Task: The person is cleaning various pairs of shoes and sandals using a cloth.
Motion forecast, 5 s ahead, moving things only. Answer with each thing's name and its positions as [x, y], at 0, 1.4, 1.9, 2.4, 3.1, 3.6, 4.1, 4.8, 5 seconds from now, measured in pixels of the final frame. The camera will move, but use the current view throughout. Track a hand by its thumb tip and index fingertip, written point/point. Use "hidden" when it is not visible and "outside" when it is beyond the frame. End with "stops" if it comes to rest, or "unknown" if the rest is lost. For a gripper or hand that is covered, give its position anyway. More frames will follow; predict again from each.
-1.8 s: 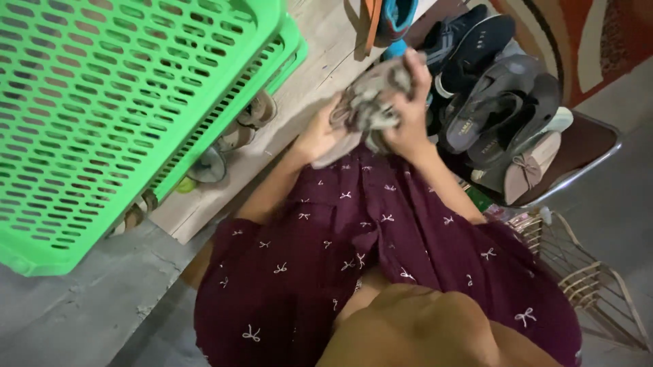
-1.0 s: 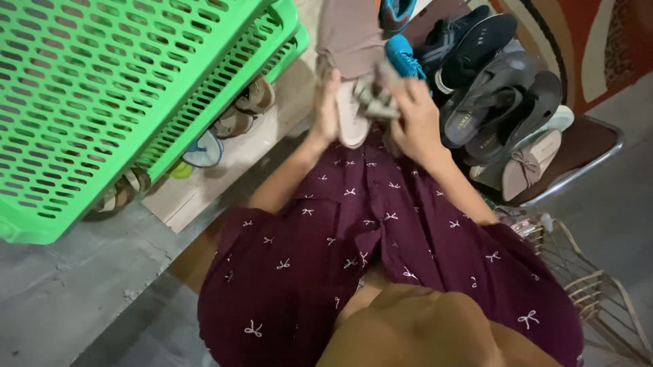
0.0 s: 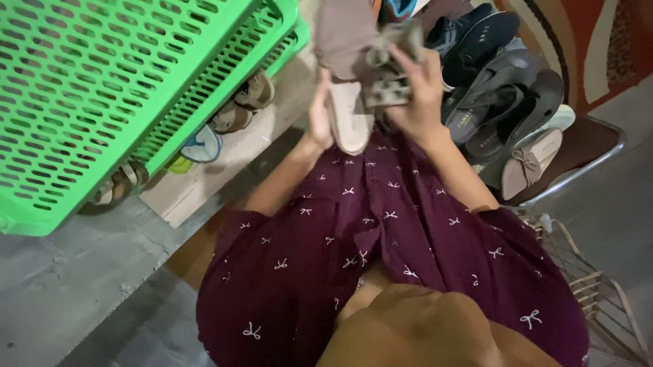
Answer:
taupe pointed mule with bow: [347, 66] [323, 73] [325, 99] [329, 112] [336, 114] [352, 136] [404, 151] [444, 160] [444, 155]
taupe pointed mule with bow: [531, 164] [531, 164] [531, 164] [531, 164] [531, 164] [531, 164] [531, 164] [598, 218] outside
grey-beige cleaning cloth: [393, 69] [378, 84] [402, 92] [371, 87] [360, 72] stops
left hand: [320, 72]/[354, 63] [335, 95]/[319, 56] [352, 136]/[302, 69] [349, 129]/[314, 83] [350, 135]/[326, 95] [366, 159]/[362, 110] [415, 167]/[420, 151] [468, 168]/[457, 141] [468, 159]/[456, 130]
right hand: [384, 87]/[393, 46] [385, 89]/[388, 78] [396, 106]/[411, 79] [374, 91]/[383, 67] [369, 87]/[378, 54] [387, 146]/[392, 126] [467, 203]/[470, 194] [476, 208]/[472, 206] [491, 221]/[491, 214]

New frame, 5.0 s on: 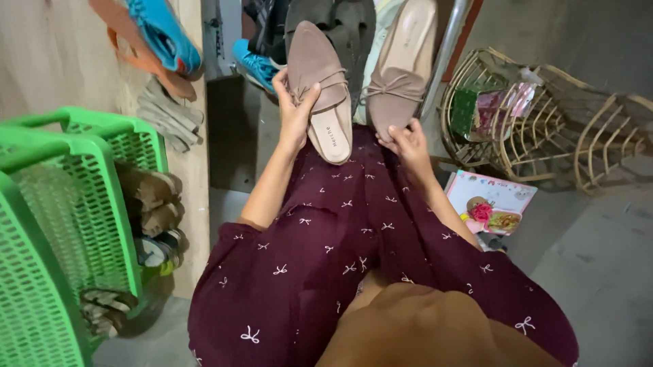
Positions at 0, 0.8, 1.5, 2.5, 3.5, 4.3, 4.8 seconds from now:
taupe pointed mule with bow: [320, 92] [200, 118] [80, 13] outside outside stops
taupe pointed mule with bow: [402, 69] [179, 65] outside outside outside [69, 15] outside
grey-beige cleaning cloth: [169, 112] [169, 112] [169, 112] [169, 112] outside outside outside
left hand: [317, 87]/[290, 67] [218, 111]/[207, 107] [155, 51]/[134, 32] outside [170, 64]/[135, 46] [168, 66]/[143, 45] [193, 107]/[75, 23]
right hand: [393, 128]/[395, 120] [294, 117]/[281, 91] [222, 67]/[221, 47] [227, 27]/outside [210, 43]/[199, 21] outside outside

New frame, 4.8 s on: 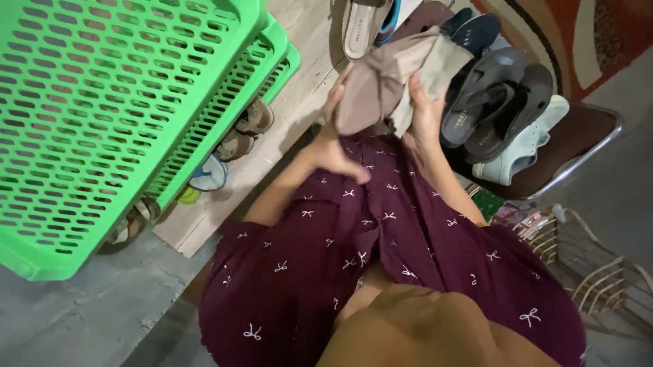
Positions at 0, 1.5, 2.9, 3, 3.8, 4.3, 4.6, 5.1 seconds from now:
taupe pointed mule with bow: [380, 82] [329, 70] [338, 88] [326, 80] [306, 77] [341, 93] [333, 93] [360, 109]
grey-beige cleaning cloth: [434, 76] [430, 61] [379, 65] [388, 74] [355, 100] [349, 65] [359, 57] [364, 46]
left hand: [368, 183]/[337, 87] [295, 90]/[345, 74] [322, 88]/[354, 104] [314, 86]/[343, 85] [324, 128]/[323, 105] [328, 126]/[322, 103] [317, 126]/[307, 98] [332, 137]/[324, 108]
right hand: [414, 75]/[428, 59] [409, 87]/[427, 54] [373, 86]/[384, 58] [389, 96]/[394, 64] [370, 130]/[354, 112] [348, 103]/[354, 76] [352, 99]/[357, 71] [379, 113]/[379, 58]

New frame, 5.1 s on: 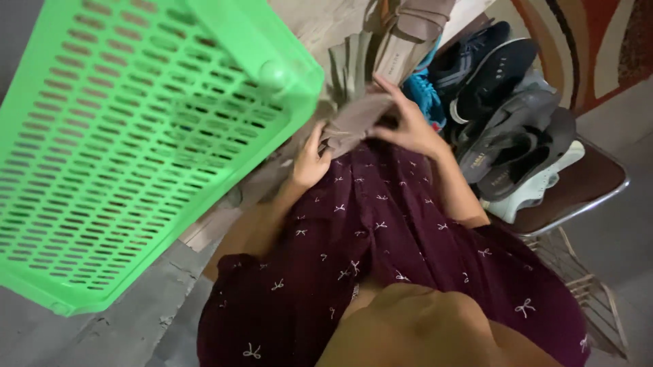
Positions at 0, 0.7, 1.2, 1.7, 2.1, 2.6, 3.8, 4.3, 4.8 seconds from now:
taupe pointed mule with bow: [410, 36] [374, 39] [361, 63] [374, 86] [382, 117] [347, 150] [312, 108] [330, 98] [334, 109]
taupe pointed mule with bow: [357, 120] [451, 131] [471, 119] [472, 126] [462, 150] [412, 170] [330, 170] [336, 165] [339, 156]
left hand: [328, 146]/[322, 117] [397, 45]/[356, 2] [384, 49]/[350, 35] [378, 86]/[370, 72] [389, 131]/[409, 73] [348, 174]/[348, 125] [308, 172]/[271, 152] [320, 173]/[283, 140] [326, 174]/[288, 142]
right hand: [375, 126]/[377, 73] [495, 132]/[501, 118] [504, 133]/[513, 120] [494, 146]/[508, 134] [474, 164]/[504, 154] [434, 173]/[457, 161] [356, 176]/[356, 160] [353, 176]/[356, 158] [355, 165]/[359, 144]

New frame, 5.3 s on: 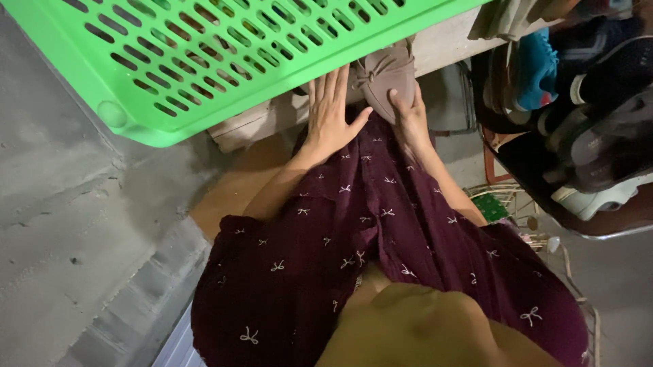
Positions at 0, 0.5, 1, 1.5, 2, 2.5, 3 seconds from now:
taupe pointed mule with bow: [388, 76] [386, 76] [384, 77] [382, 77] [384, 72] [340, 54] [340, 54]
left hand: [370, 108]/[342, 60] [368, 109]/[341, 65] [368, 109]/[343, 70] [367, 112]/[344, 70] [365, 117]/[346, 67] [350, 139]/[359, 85] [358, 156]/[373, 111]
right hand: [393, 92]/[399, 73] [388, 93]/[398, 67] [384, 85]/[391, 60] [384, 82]/[390, 60] [385, 88]/[388, 68] [368, 129]/[406, 104] [371, 149]/[402, 127]

